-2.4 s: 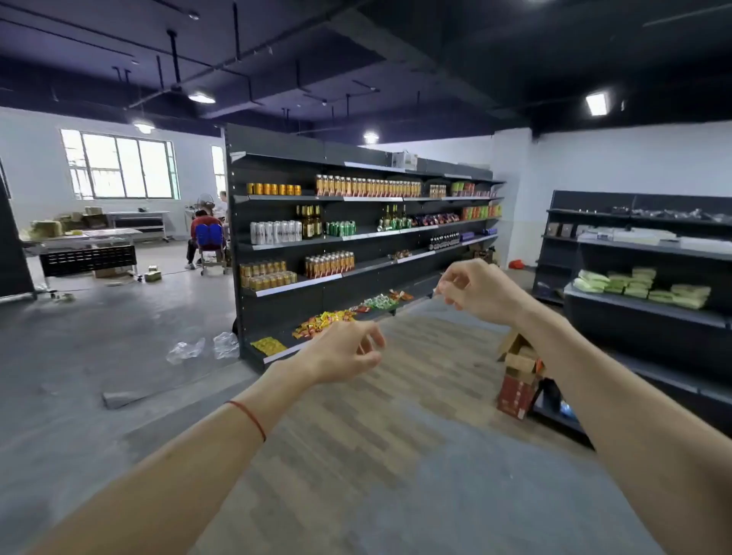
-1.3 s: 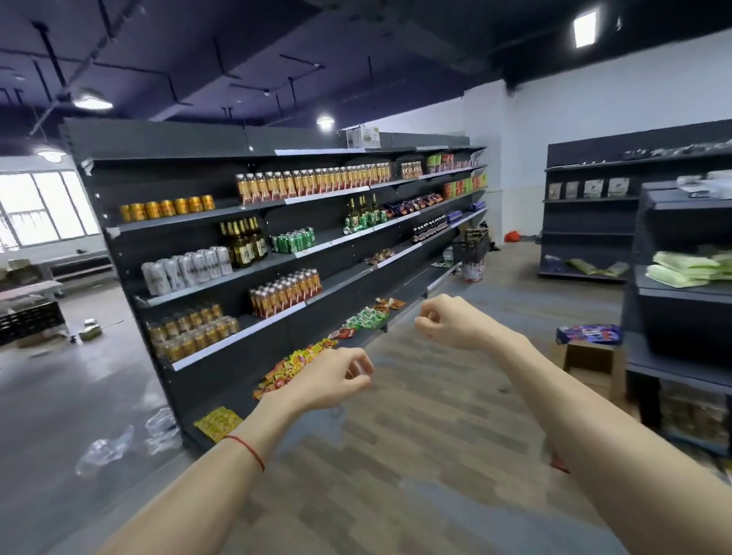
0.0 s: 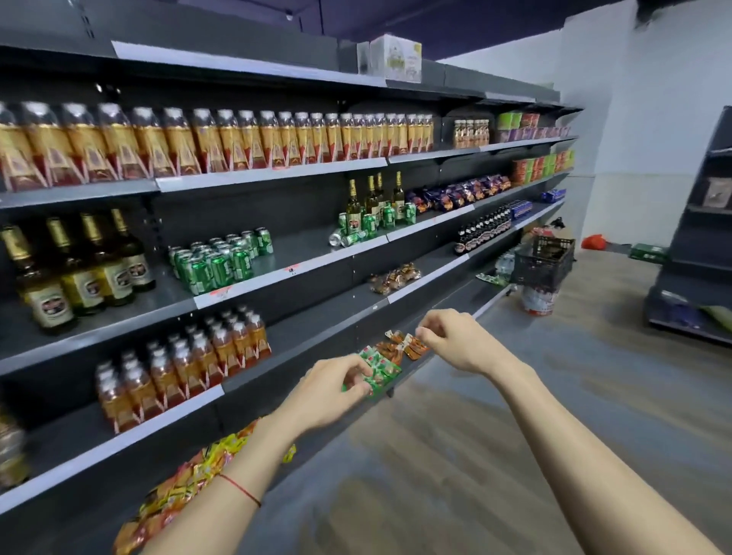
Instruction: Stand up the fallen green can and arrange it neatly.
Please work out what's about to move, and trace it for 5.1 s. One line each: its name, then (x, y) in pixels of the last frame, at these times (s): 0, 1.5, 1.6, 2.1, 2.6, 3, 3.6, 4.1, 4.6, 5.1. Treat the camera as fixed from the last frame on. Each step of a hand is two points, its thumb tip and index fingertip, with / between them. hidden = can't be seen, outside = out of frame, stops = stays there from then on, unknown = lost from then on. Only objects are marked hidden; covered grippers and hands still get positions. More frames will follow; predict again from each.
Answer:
green soda can: (337, 238) (337, 238) (337, 238) (332, 233) (330, 234) (331, 232) (335, 230) (344, 216) (344, 216) (338, 228)
green soda can: (352, 239) (349, 231) (349, 233) (357, 218) (356, 223) (355, 225) stops
left hand: (365, 386)/(370, 381) (333, 231)/(332, 230) (332, 231)/(331, 229) (332, 229)/(319, 227) (339, 232)/(323, 235) (339, 232)/(325, 230) (342, 232)/(329, 228) (347, 225)/(350, 221) (359, 215)/(362, 212) (344, 225)/(325, 222)
right hand: (417, 330)/(420, 340) (344, 239)/(343, 236) (345, 242)/(345, 237) (352, 214)/(348, 219) (353, 218)/(348, 222) (353, 219)/(349, 224) (351, 220)/(348, 223) (385, 218)/(383, 218) (375, 217)/(373, 216) (350, 229)/(349, 223)

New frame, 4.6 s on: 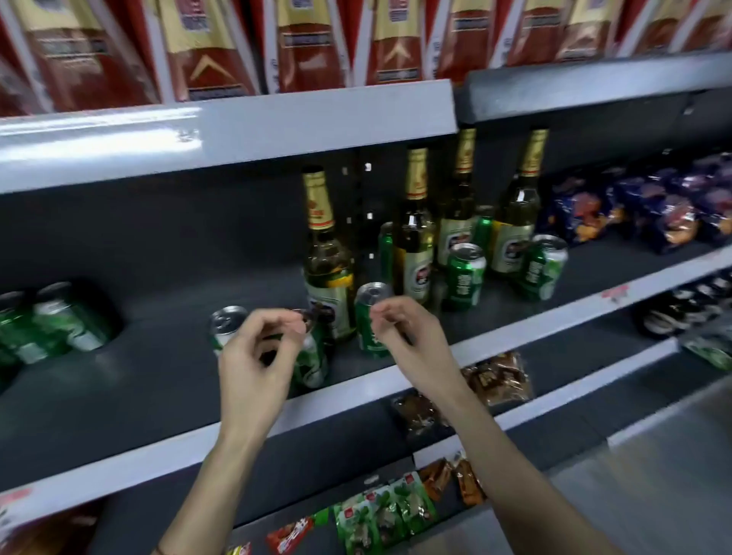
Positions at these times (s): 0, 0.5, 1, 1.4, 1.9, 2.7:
green soda can: (229, 330) (234, 344) (164, 352) outside outside outside
green soda can: (307, 352) (300, 346) (296, 349) (153, 361) (29, 388) outside
left hand: (295, 329)/(302, 327) (262, 331)/(205, 310) (203, 338)/(146, 339) outside outside outside
right hand: (376, 323)/(373, 314) (270, 355)/(291, 316) (267, 348)/(284, 316) (122, 364)/(126, 330) outside/(3, 358) outside

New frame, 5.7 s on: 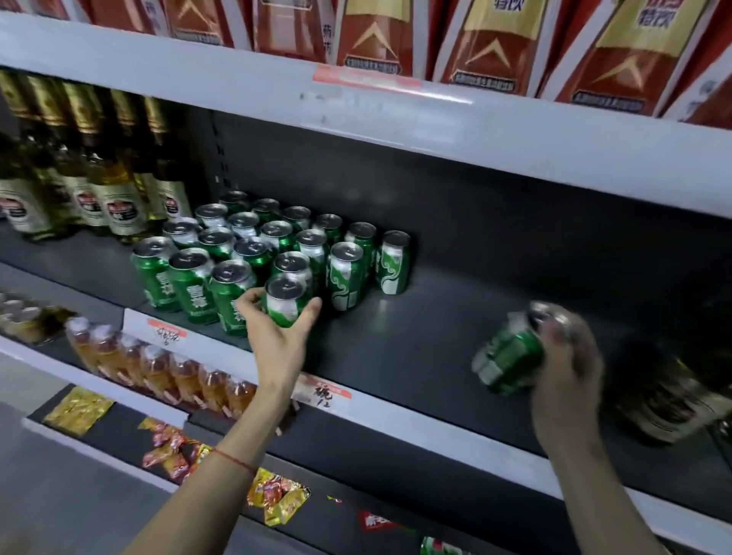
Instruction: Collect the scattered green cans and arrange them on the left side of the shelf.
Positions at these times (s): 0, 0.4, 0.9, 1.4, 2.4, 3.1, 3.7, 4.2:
green soda can: hidden (393, 300) (377, 286) stops
green soda can: hidden hidden hidden hidden outside outside outside (658, 540)

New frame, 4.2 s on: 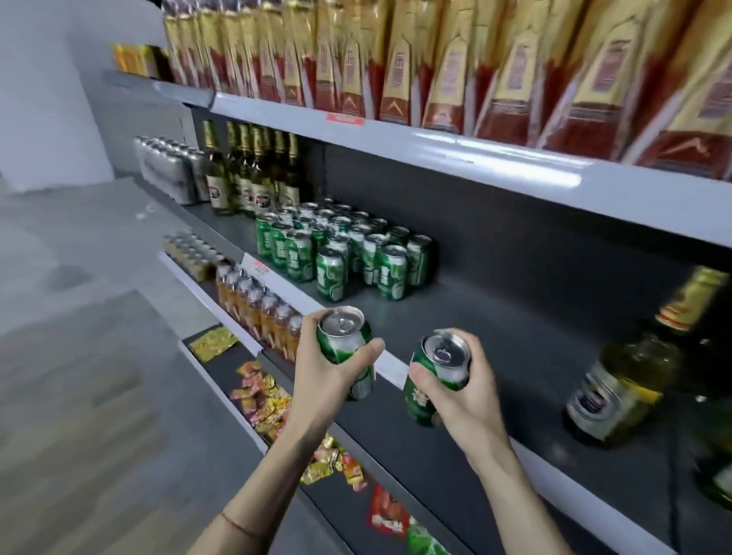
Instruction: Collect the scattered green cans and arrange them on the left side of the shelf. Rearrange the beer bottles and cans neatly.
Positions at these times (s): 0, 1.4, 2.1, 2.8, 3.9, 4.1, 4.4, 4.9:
green soda can: (347, 349) (359, 260) stops
green soda can: (437, 375) (361, 282) (345, 283) stops
left hand: (383, 343)/(346, 315) (327, 274)/(331, 264) (344, 284)/(343, 282) outside outside outside outside outside
right hand: (409, 371)/(430, 342) (338, 279)/(359, 265) (371, 299)/(370, 297) outside outside outside outside outside

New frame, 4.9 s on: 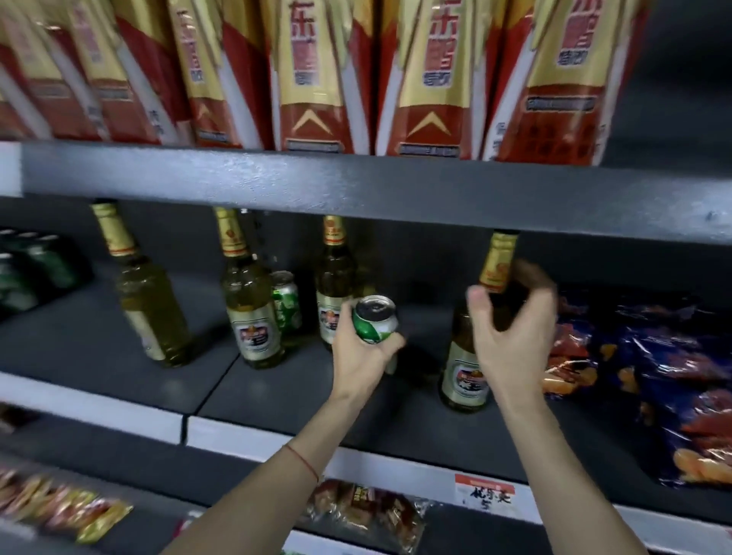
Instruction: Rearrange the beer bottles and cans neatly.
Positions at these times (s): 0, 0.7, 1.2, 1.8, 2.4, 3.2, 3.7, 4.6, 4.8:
green soda can: (375, 327) (164, 358) (134, 343) (192, 345) (172, 350) outside outside outside outside
green soda can: (285, 301) (285, 301) (285, 301) (285, 301) (280, 292) (179, 318) (4, 314) (1, 276) outside
beer bottle with gold foil neck: (248, 298) (248, 295) (269, 304) (370, 326) (366, 332) stops
beer bottle with gold foil neck: (476, 334) (448, 339) stops
left hand: (396, 341)/(376, 311) (191, 356)/(167, 329) (149, 346)/(136, 316) (202, 353)/(197, 320) (194, 351)/(179, 321) (13, 328)/outside outside outside outside
right hand: (472, 290)/(509, 274) (212, 289)/(248, 255) (237, 300)/(265, 274) (332, 313)/(384, 289) (242, 298)/(287, 275) (141, 331)/(171, 291) outside outside/(15, 260) outside/(4, 265)

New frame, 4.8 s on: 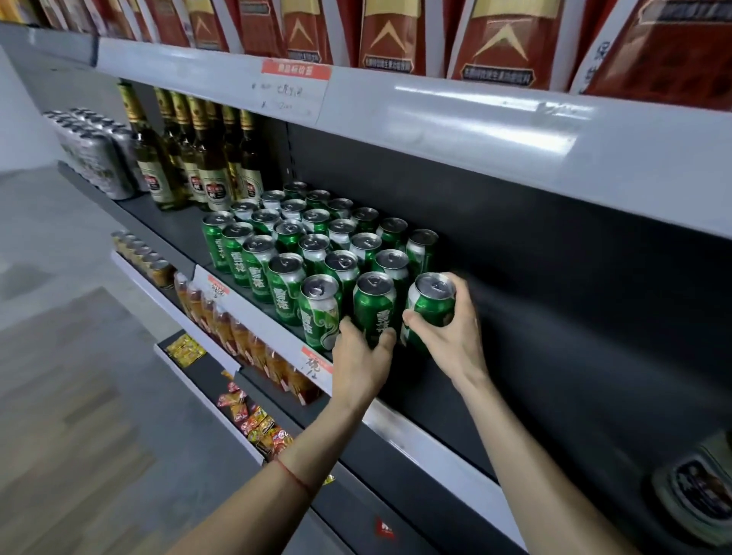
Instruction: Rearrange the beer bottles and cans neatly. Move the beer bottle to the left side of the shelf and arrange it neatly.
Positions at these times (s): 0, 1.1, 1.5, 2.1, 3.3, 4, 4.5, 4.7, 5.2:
green soda can: (374, 306) (334, 326) hidden hidden hidden hidden hidden hidden hidden
green soda can: (430, 307) (340, 281) hidden hidden hidden hidden hidden hidden hidden
beer bottle with gold foil neck: (698, 492) (698, 492) (698, 492) outside (20, 391) outside (40, 141) (63, 138) (111, 141)
beer bottle with gold foil neck: outside outside outside outside (284, 409) (143, 176) (207, 177) (221, 176) (231, 170)
left hand: (387, 327)/(357, 320) (402, 351)/(397, 370) outside outside (83, 318)/(38, 364) outside (54, 115)/(47, 129) (80, 111)/(81, 131) (126, 110)/(142, 135)
right hand: (406, 316)/(433, 280) (432, 366)/(467, 347) outside unknown

